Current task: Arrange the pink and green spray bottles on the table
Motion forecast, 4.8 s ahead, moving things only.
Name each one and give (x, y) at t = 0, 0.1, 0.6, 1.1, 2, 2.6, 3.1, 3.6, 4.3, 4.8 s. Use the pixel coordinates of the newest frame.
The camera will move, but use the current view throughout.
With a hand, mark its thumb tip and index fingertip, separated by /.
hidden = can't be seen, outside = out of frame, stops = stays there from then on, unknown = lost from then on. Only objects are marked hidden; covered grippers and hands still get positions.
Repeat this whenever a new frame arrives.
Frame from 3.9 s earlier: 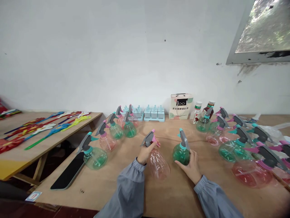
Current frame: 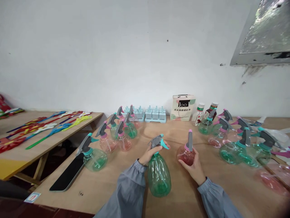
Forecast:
green spray bottle: (159, 171) (159, 169) (159, 169) (152, 163) (112, 156) (116, 155) stops
pink spray bottle: (186, 154) (186, 154) (185, 155) (185, 155) (186, 155) (171, 167) (163, 165) (163, 167) (163, 170) (162, 167)
green spray bottle: (234, 151) (234, 151) (234, 151) (234, 151) (234, 151) (234, 151) (235, 150) (190, 155) stops
left hand: (162, 146)/(165, 144) (161, 145)/(163, 142) (162, 146)/(164, 144) (156, 147)/(155, 141) (115, 152)/(89, 150) (176, 154)/(172, 143) (164, 147)/(160, 135) unknown
right hand: (180, 159)/(190, 147) (179, 160)/(189, 148) (179, 161)/(189, 148) (179, 161)/(189, 148) (179, 161)/(189, 148) (178, 170)/(187, 152) (223, 148)/(248, 148) (187, 159)/(196, 149) (187, 159)/(195, 150) (186, 160)/(194, 150)

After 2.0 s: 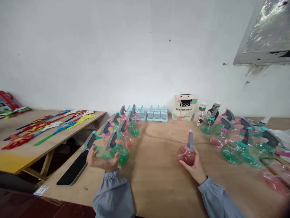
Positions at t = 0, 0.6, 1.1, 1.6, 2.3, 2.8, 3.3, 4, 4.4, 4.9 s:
pink spray bottle: (187, 154) (173, 165) (164, 162) (164, 164) (164, 167) (164, 165) (155, 149) (152, 133) (147, 119) (149, 117)
green spray bottle: (236, 150) (236, 150) (238, 151) (192, 154) (192, 154) (191, 155) (191, 155) (191, 156) (190, 156) (188, 157)
left hand: (118, 149)/(94, 147) (178, 152)/(173, 142) (166, 146)/(162, 134) unknown
right hand: (181, 160)/(191, 148) (179, 169)/(188, 151) (225, 148)/(250, 148) (189, 158)/(198, 148) (188, 159)/(196, 149) (188, 160)/(195, 150) (188, 160)/(195, 150) (188, 161)/(196, 150) (188, 161)/(196, 150) (183, 160)/(191, 149)

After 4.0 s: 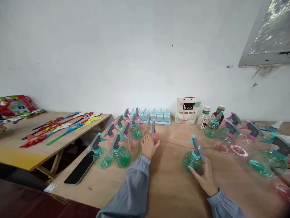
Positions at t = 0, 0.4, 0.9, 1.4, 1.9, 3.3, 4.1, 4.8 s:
pink spray bottle: (154, 136) (149, 122) (151, 121) stops
green spray bottle: (193, 161) (193, 161) (190, 161) (172, 162) (167, 162) (166, 167) (149, 145) (148, 137)
pink spray bottle: (225, 140) (225, 140) (225, 140) (229, 142) (208, 147) (191, 161) stops
left hand: (157, 141)/(150, 134) (153, 123)/(148, 120) (182, 148)/(174, 134) (172, 148)/(171, 139) (167, 145)/(168, 139) (159, 144)/(162, 145) (155, 135)/(153, 133) (152, 140)/(143, 133)
right hand: (190, 166)/(198, 155) (190, 166)/(198, 154) (185, 165)/(193, 154) (217, 142)/(236, 138) (201, 150)/(214, 143) (188, 166)/(199, 155) stops

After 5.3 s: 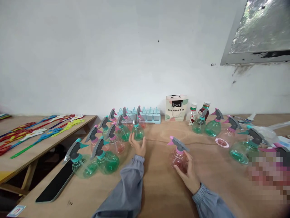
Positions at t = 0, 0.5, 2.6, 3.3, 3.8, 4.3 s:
pink spray bottle: (179, 158) (165, 163) (148, 186) (128, 162) (129, 149) (130, 151)
green spray bottle: (199, 125) (199, 125) (183, 158) (183, 161) (184, 161) (182, 165)
left hand: (145, 137)/(136, 132) (168, 151)/(163, 141) (150, 156)/(152, 155) (136, 143)/(137, 140) (134, 140)/(133, 141) (145, 151)/(137, 142)
right hand: (176, 165)/(185, 151) (184, 159)/(189, 149) (182, 161)/(189, 150) (181, 162)/(189, 150) (181, 162)/(189, 150) (178, 167)/(185, 152)

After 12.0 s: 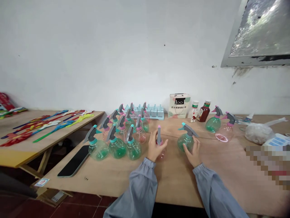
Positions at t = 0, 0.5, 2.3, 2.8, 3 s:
pink spray bottle: (162, 147) (160, 141) (156, 117) stops
green spray bottle: (186, 141) (186, 142) (179, 147) (165, 151) (167, 152)
right hand: (184, 144)/(192, 136) (185, 144)/(192, 135) (175, 154)/(179, 141) (217, 125)/(237, 126) unknown

